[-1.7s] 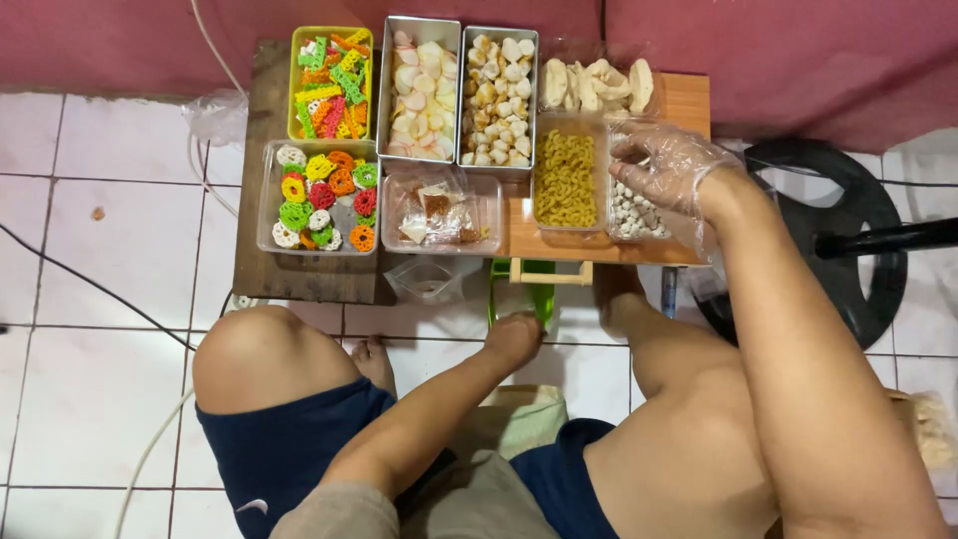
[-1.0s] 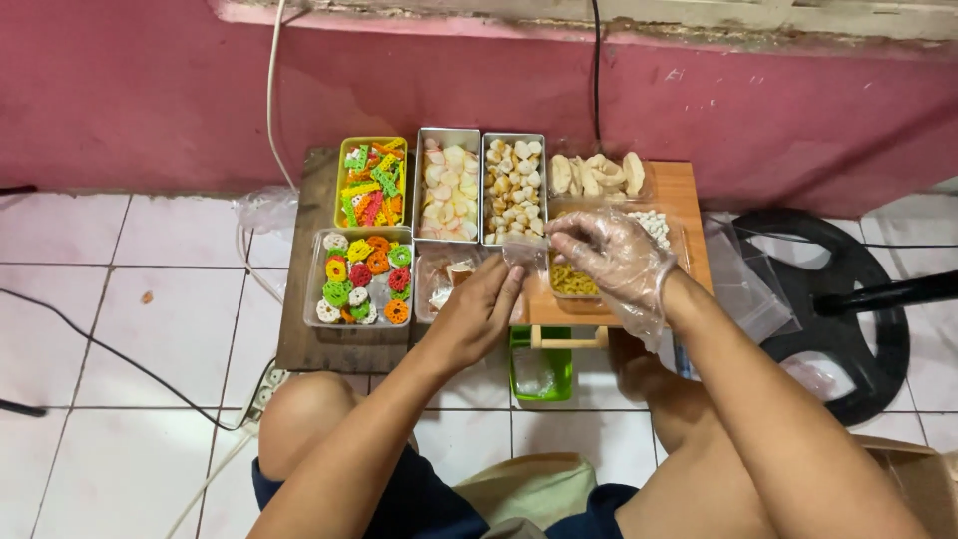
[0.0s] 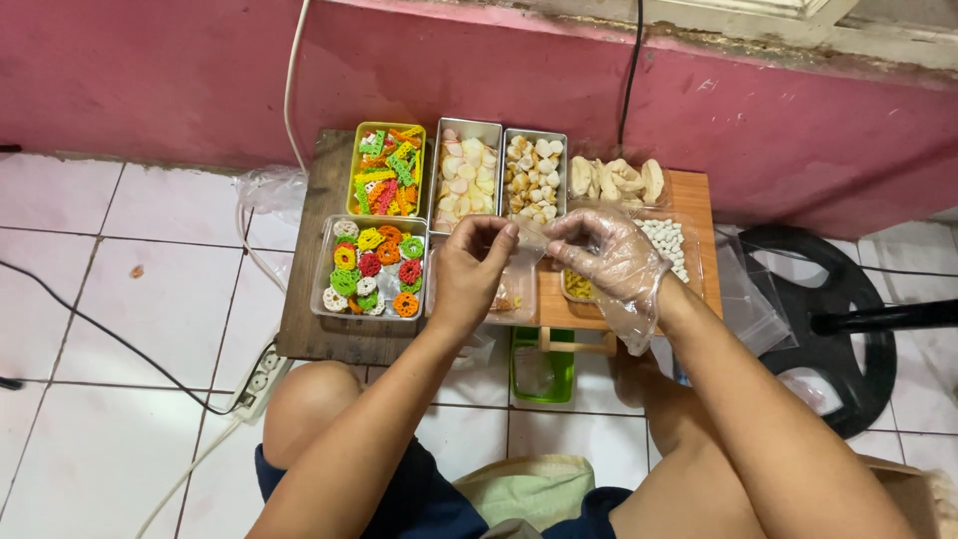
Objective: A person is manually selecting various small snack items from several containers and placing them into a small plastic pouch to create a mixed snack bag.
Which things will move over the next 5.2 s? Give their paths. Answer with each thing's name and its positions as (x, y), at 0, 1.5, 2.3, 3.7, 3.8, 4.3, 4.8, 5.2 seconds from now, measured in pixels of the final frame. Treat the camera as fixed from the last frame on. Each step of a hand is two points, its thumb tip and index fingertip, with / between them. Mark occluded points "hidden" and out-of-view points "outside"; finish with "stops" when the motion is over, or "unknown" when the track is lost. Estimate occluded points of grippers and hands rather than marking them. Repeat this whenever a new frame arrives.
small clear plastic pouch: (528, 243) (525, 263) (532, 261) (537, 263) (537, 263) (541, 268) (549, 267) (559, 268)
left hand: (512, 230)/(507, 230) (537, 271)/(533, 228) (551, 276)/(544, 242) (555, 272)/(539, 247) (555, 274)/(538, 247) (557, 283)/(544, 254) (561, 288)/(550, 256) (569, 290)/(559, 259)
right hand: (554, 242)/(551, 227) (537, 258)/(540, 260) (542, 246)/(557, 269) (590, 283)/(585, 268) (591, 281)/(587, 270) (598, 269)/(596, 256) (607, 250)/(600, 237) (589, 258)/(582, 240)

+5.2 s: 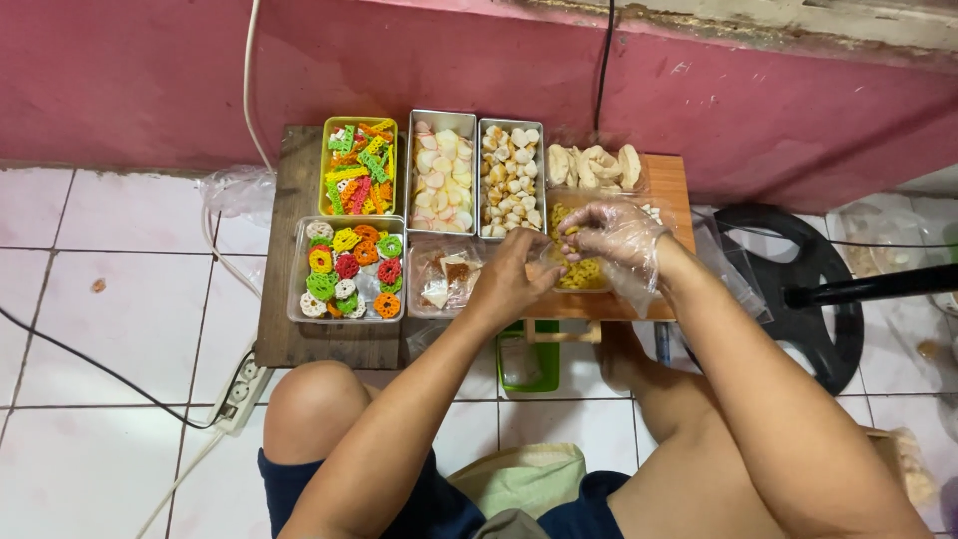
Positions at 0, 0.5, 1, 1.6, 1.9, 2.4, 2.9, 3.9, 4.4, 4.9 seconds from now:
right hand: (576, 243)/(568, 225) (581, 238)/(573, 220) (576, 235)/(568, 217) (581, 248)/(568, 234) (591, 237)/(572, 228) (582, 242)/(566, 224) (576, 240)/(569, 224) (580, 239)/(577, 226) (578, 275)/(570, 258) (584, 240)/(586, 221)

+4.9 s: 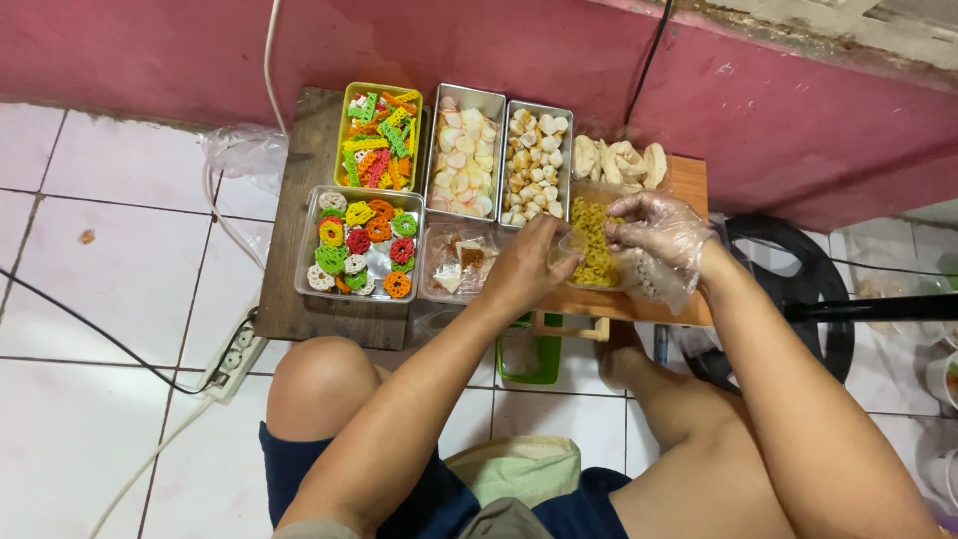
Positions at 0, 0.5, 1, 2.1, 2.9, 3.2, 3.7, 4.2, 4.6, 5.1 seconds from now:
right hand: (611, 233)/(613, 213) (598, 235)/(603, 221) (598, 242)/(594, 228) (610, 242)/(593, 226) (583, 278)/(582, 259) (582, 275)/(572, 257) (597, 249)/(596, 237) (607, 239)/(607, 224) (610, 230)/(609, 212) (593, 235)/(593, 216)

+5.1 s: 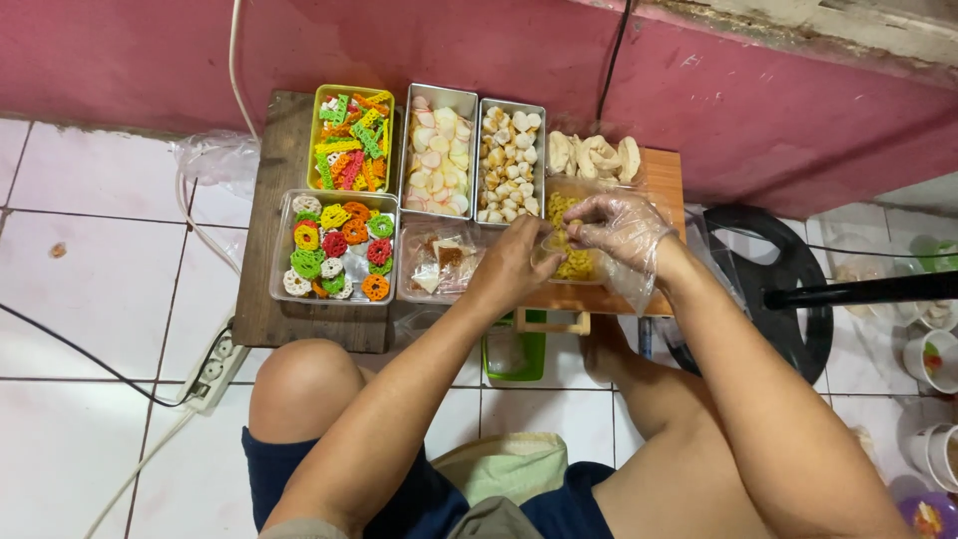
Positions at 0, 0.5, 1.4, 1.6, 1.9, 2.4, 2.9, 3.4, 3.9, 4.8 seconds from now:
right hand: (573, 232)/(573, 213) (575, 246)/(568, 226) (595, 235)/(572, 220) (595, 234)/(574, 216) (594, 229)/(573, 221) (582, 234)/(566, 221) (588, 234)/(565, 224) (582, 223)/(567, 211) (573, 273)/(569, 246) (590, 236)/(588, 219)

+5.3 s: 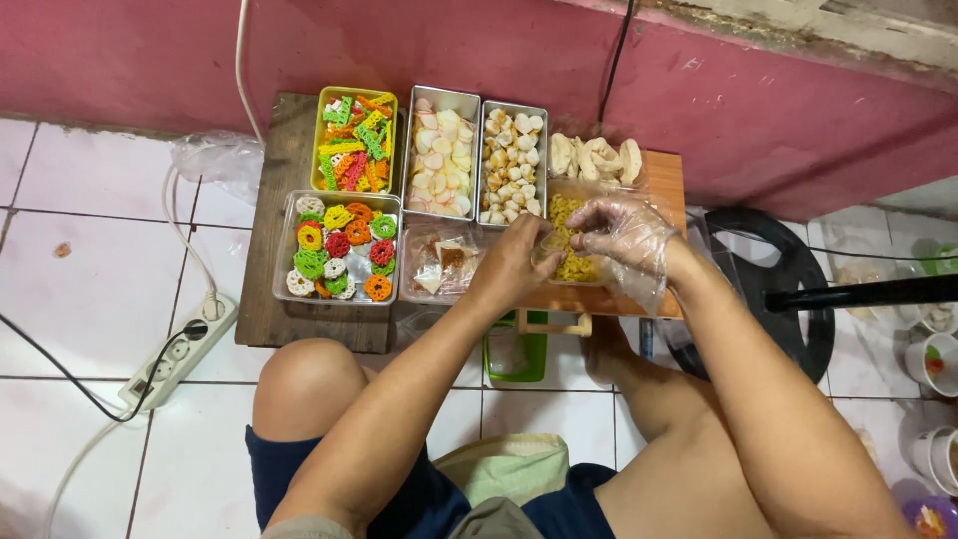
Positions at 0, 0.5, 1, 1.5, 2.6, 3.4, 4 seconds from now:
left hand: (556, 263)/(548, 232) (559, 263)/(550, 233) (561, 264)/(552, 234) (560, 262)/(553, 234) (561, 258)/(553, 229) (568, 248)/(564, 218) (571, 244)/(568, 212)

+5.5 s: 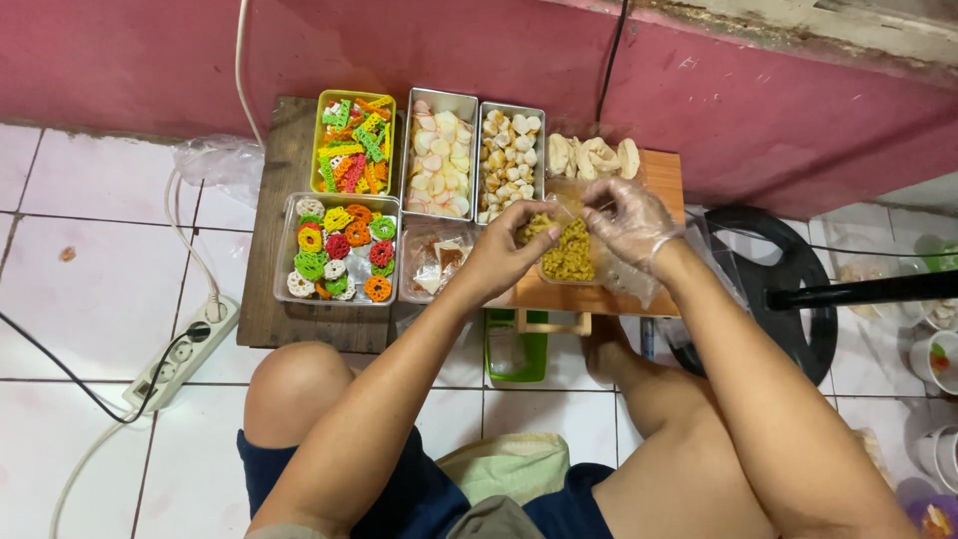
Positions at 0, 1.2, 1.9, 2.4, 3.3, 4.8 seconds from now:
left hand: (555, 233)/(552, 209) (556, 245)/(549, 217) (565, 253)/(560, 224) (564, 252)/(560, 224) (562, 251)/(559, 225) (554, 220)/(556, 204)
right hand: (584, 217)/(586, 206) (597, 226)/(590, 218) (587, 227)/(582, 221) (586, 226)/(581, 217) (589, 229)/(584, 220) (580, 229)/(575, 223)

